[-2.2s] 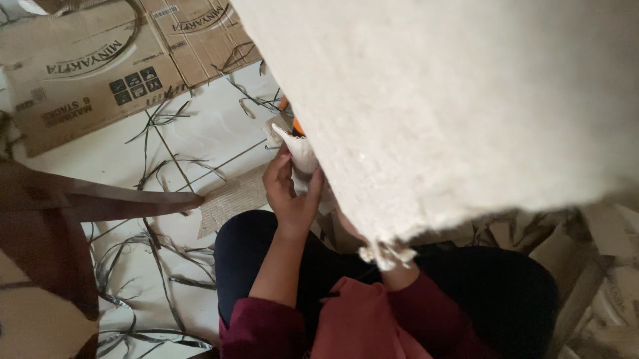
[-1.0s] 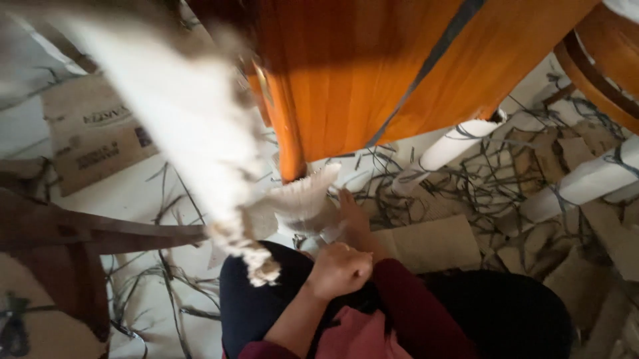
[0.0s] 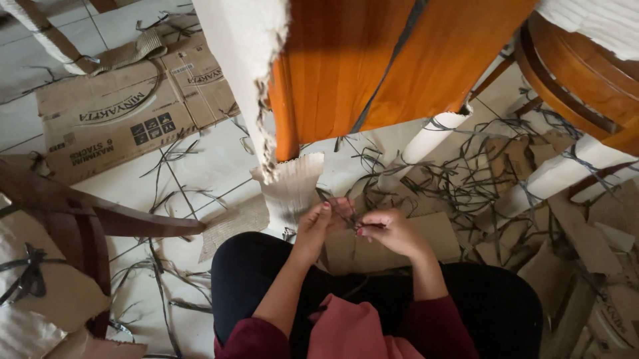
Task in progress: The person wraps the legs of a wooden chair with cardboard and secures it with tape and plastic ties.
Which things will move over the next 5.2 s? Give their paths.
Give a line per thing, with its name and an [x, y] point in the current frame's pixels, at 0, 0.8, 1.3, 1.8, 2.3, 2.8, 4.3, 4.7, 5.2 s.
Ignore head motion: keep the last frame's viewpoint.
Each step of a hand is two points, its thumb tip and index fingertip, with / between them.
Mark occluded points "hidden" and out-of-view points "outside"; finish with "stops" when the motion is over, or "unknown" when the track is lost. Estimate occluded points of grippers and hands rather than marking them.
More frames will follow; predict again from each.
dark plastic tie: [344, 217] [346, 207] [395, 203] [342, 223] [337, 222] [347, 221] [366, 168] [339, 159] [325, 147]
left hand: [328, 199]/[345, 199] [352, 227]/[354, 224] [349, 250]/[347, 251] [345, 224]/[342, 219] [332, 220]/[330, 215] [322, 218]/[305, 231] [243, 162]/[232, 144] [260, 147]/[264, 125] [253, 142]/[250, 134]
right hand: [358, 231]/[357, 228] [349, 226]/[350, 217] [386, 203]/[382, 203] [352, 229]/[348, 222] [348, 237]/[345, 220] [372, 222]/[367, 217] [378, 169]/[371, 158] [365, 159]/[354, 145] [358, 155]/[345, 144]

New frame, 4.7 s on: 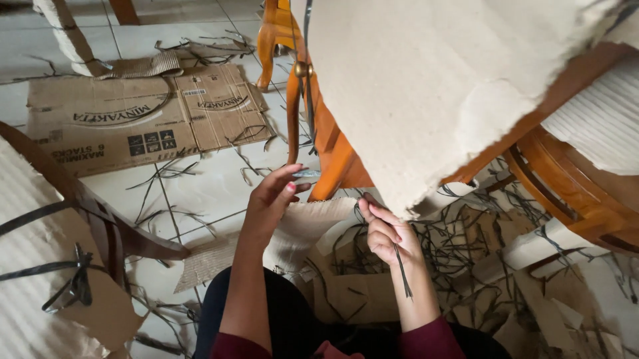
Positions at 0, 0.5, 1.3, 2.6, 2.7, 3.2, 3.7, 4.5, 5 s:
corrugated cardboard leg wrap: [308, 227] [308, 227] [307, 219] [298, 220] [297, 220] [300, 221] [300, 223] [304, 225] [317, 210]
dark plastic tie: [355, 206] [344, 194] [301, 184] [284, 196] [283, 198] [293, 199] [290, 204] [341, 215] [336, 204]
left hand: [290, 184]/[296, 164] [284, 178]/[282, 170] [309, 201]/[252, 174] [230, 215]/[242, 224] [230, 217]/[244, 227] [251, 225]/[261, 238] [242, 223]/[252, 236] [380, 263]/[370, 272] [325, 205]/[320, 199]
right hand: [373, 210]/[365, 196] [368, 206]/[358, 194] [339, 210]/[349, 215] [312, 184]/[338, 196] [313, 184]/[340, 195] [314, 185]/[340, 197] [321, 190]/[346, 193] [340, 231]/[346, 239] [355, 195]/[341, 201]

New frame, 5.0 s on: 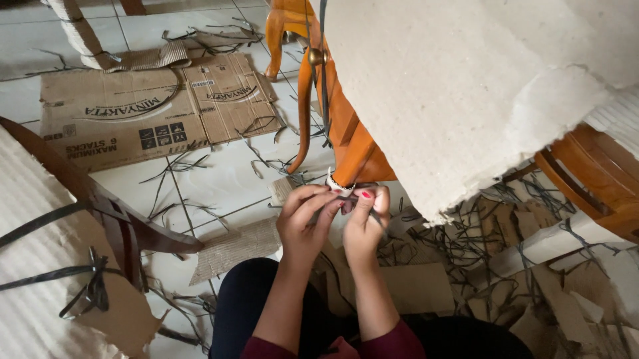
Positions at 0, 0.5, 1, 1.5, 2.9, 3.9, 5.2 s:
corrugated cardboard leg wrap: [329, 204] [335, 199] [335, 199] [332, 205] [327, 198] [339, 192] [339, 192]
dark plastic tie: [349, 198] [362, 202] [357, 204] [312, 193] [292, 180] [363, 222] [350, 207]
left hand: [338, 200]/[333, 194] [342, 199]/[339, 198] [338, 199]/[333, 201] [298, 185]/[296, 191] [305, 180]/[304, 178] [348, 210]/[350, 213] [353, 208]/[353, 211]
right hand: [369, 189]/[354, 194] [361, 203]/[365, 189] [350, 213]/[343, 211] [351, 219]/[339, 215] [325, 224]/[323, 224] [390, 230]/[382, 225] [353, 212]/[344, 210]

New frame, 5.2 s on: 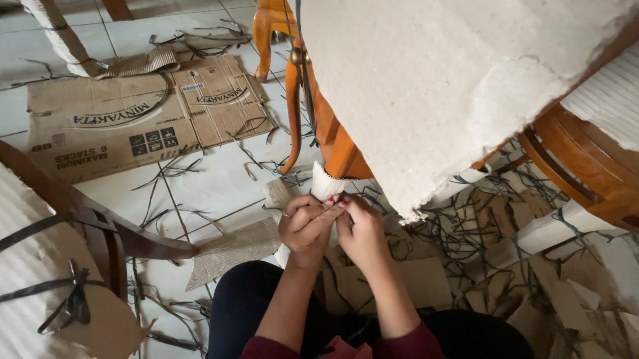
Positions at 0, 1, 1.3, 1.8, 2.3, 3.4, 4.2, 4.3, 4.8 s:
dark plastic tie: [338, 202] [353, 218] [347, 209] [344, 211] [351, 215] [329, 203] [325, 203] [325, 204] [322, 209]
left hand: [341, 204]/[341, 206] [335, 203]/[345, 199] [337, 200]/[345, 199] [335, 200]/[340, 201] [339, 200]/[337, 195] [330, 203]/[317, 194] [323, 201]/[317, 200] [333, 211]/[325, 202] [316, 210]/[316, 216]
right hand: [343, 208]/[333, 206] [378, 223]/[382, 206] [370, 232]/[371, 212] [345, 208]/[339, 201] [346, 210]/[349, 217] [329, 191]/[329, 196] [328, 202]/[329, 211] [330, 201]/[330, 212] [340, 212]/[331, 210]

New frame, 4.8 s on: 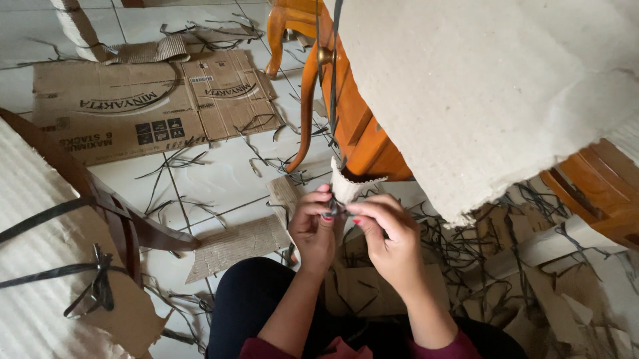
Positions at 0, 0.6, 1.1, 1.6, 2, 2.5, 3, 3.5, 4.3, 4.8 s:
dark plastic tie: [337, 209] [334, 210] [339, 207] [346, 207] [336, 202] [334, 201] [356, 212] [338, 212] [338, 196] [333, 197]
left hand: [329, 210]/[329, 216] [313, 199]/[313, 202] [196, 220]/[187, 217] [336, 223]/[339, 223] [302, 208]/[320, 223] [303, 201]/[309, 191] [337, 209]/[346, 204] [340, 211]/[346, 213] [340, 213]/[334, 199] [335, 215]/[317, 202]
right hand: [357, 214]/[348, 211] [355, 230]/[351, 246] [374, 210]/[370, 222] [378, 220]/[371, 232] [366, 212]/[365, 224] [363, 210]/[359, 221] [361, 238]/[361, 241] [341, 224]/[342, 224] [349, 210]/[342, 214] [346, 205]/[335, 205]

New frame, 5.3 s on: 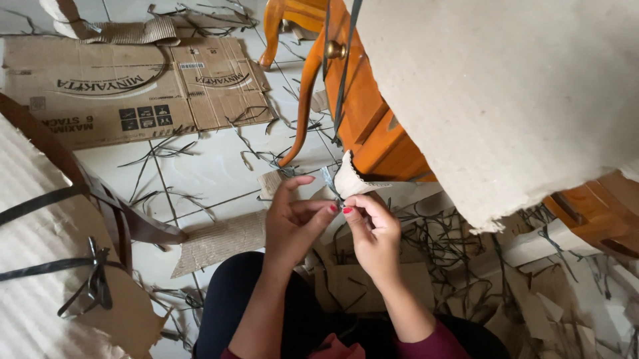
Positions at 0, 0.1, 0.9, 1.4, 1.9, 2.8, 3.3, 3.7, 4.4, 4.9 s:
dark plastic tie: hidden hidden hidden hidden hidden [293, 300] [351, 273] [358, 272] [346, 287] [361, 239]
left hand: [333, 209]/[311, 180] [339, 209]/[313, 177] [317, 191]/[284, 203] [289, 239]/[282, 225] [312, 279]/[314, 281] [288, 310]/[285, 299] [350, 265]/[348, 271] [347, 249]/[350, 249] [358, 266]/[364, 267] [337, 267]/[314, 268]
right hand: [347, 207]/[346, 207] [347, 209]/[346, 208] [356, 198]/[360, 199] [368, 301]/[368, 293] [314, 302]/[322, 303] [315, 273]/[319, 280] [354, 291]/[353, 285] [376, 286]/[368, 281] [355, 279]/[353, 277] [394, 240]/[387, 235]

